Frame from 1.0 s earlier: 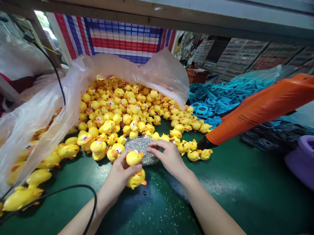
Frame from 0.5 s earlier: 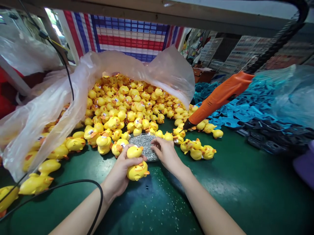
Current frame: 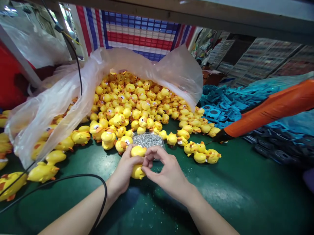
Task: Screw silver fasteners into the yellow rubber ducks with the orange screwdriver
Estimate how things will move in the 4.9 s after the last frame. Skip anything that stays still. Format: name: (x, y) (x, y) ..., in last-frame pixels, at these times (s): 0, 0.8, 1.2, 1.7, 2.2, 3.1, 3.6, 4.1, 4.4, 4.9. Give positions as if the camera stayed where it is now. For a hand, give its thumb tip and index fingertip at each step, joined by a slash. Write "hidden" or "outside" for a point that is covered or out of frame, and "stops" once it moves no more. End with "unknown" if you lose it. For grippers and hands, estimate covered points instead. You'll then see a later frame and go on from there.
orange electric screwdriver: (267, 112) (267, 112) (242, 126) (251, 151) (232, 146) (264, 155) (295, 165) (275, 123) stops
yellow rubber duck: (138, 162) (148, 172) (154, 183) (155, 184) (151, 183) (149, 184) (150, 195) hidden hidden hidden
yellow rubber duck: (124, 144) (124, 144) (124, 144) (124, 144) (124, 144) (124, 144) (124, 144) (124, 144) (126, 139) (135, 147)
left hand: (145, 161)/(141, 151) (159, 168)/(149, 158) (166, 182)/(155, 170) (166, 181)/(157, 169) (162, 181)/(155, 170) (158, 184)/(154, 172) (159, 195)/(156, 177) (116, 181)/(111, 173) (138, 141)/(126, 137) (135, 148)/(133, 133)
right hand: (145, 169)/(144, 159) (238, 123)/(272, 105) (226, 141)/(200, 123) (217, 171)/(191, 141) (204, 164)/(185, 138) unknown

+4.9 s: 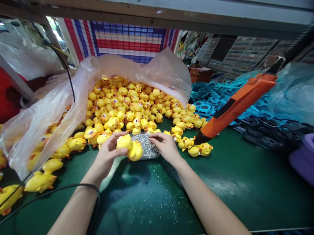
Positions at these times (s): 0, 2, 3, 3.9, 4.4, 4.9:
orange electric screwdriver: (235, 108) (235, 108) (217, 135) (206, 138) (214, 138) (209, 137)
yellow rubber duck: (130, 147) (140, 165) (147, 177) (144, 181) (147, 183) (148, 184)
left hand: (129, 147)/(127, 134) (144, 160)/(144, 154) (154, 172)/(151, 164) (149, 176)/(151, 167) (153, 178)/(154, 169) (156, 182)/(152, 169)

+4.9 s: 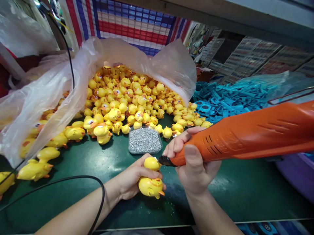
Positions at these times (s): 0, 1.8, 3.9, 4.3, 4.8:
orange electric screwdriver: (243, 137) hidden (265, 116) stops
yellow rubber duck: (102, 134) (102, 134) (102, 134) (105, 130) (139, 155)

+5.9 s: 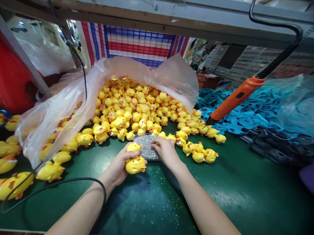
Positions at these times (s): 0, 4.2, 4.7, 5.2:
orange electric screwdriver: (235, 100) (254, 128) (225, 110) (225, 110)
yellow rubber duck: (135, 159) (142, 173) (146, 178) (146, 174)
left hand: (142, 153)/(138, 146) (147, 162)/(149, 158) (150, 168)/(151, 161) (148, 165)/(148, 158)
right hand: (152, 144)/(151, 147) (249, 131)/(268, 108) unknown

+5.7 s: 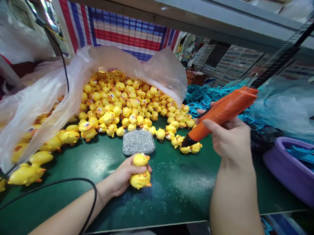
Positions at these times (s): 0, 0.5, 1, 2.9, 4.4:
orange electric screwdriver: (222, 114) (229, 129) (211, 140) (232, 106) (232, 106)
yellow rubber duck: (88, 130) (88, 130) (88, 130) (88, 130) (127, 159)
right hand: (203, 118)/(209, 110) (186, 136)/(187, 125) (157, 140)/(163, 137) (150, 135)/(149, 127) (134, 148)/(124, 144)

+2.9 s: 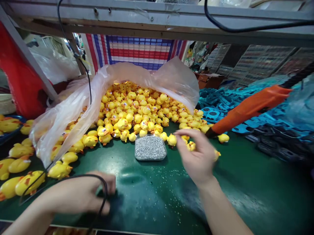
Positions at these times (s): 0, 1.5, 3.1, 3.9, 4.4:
orange electric screwdriver: (248, 110) (248, 110) (248, 110) (228, 135) (215, 142)
yellow rubber duck: (104, 134) (139, 162) (139, 158) (149, 172) (148, 173)
right hand: (161, 141)/(159, 134) (146, 153)/(136, 148) (222, 115)/(227, 106) (188, 145)/(186, 134) (172, 147)/(176, 138)

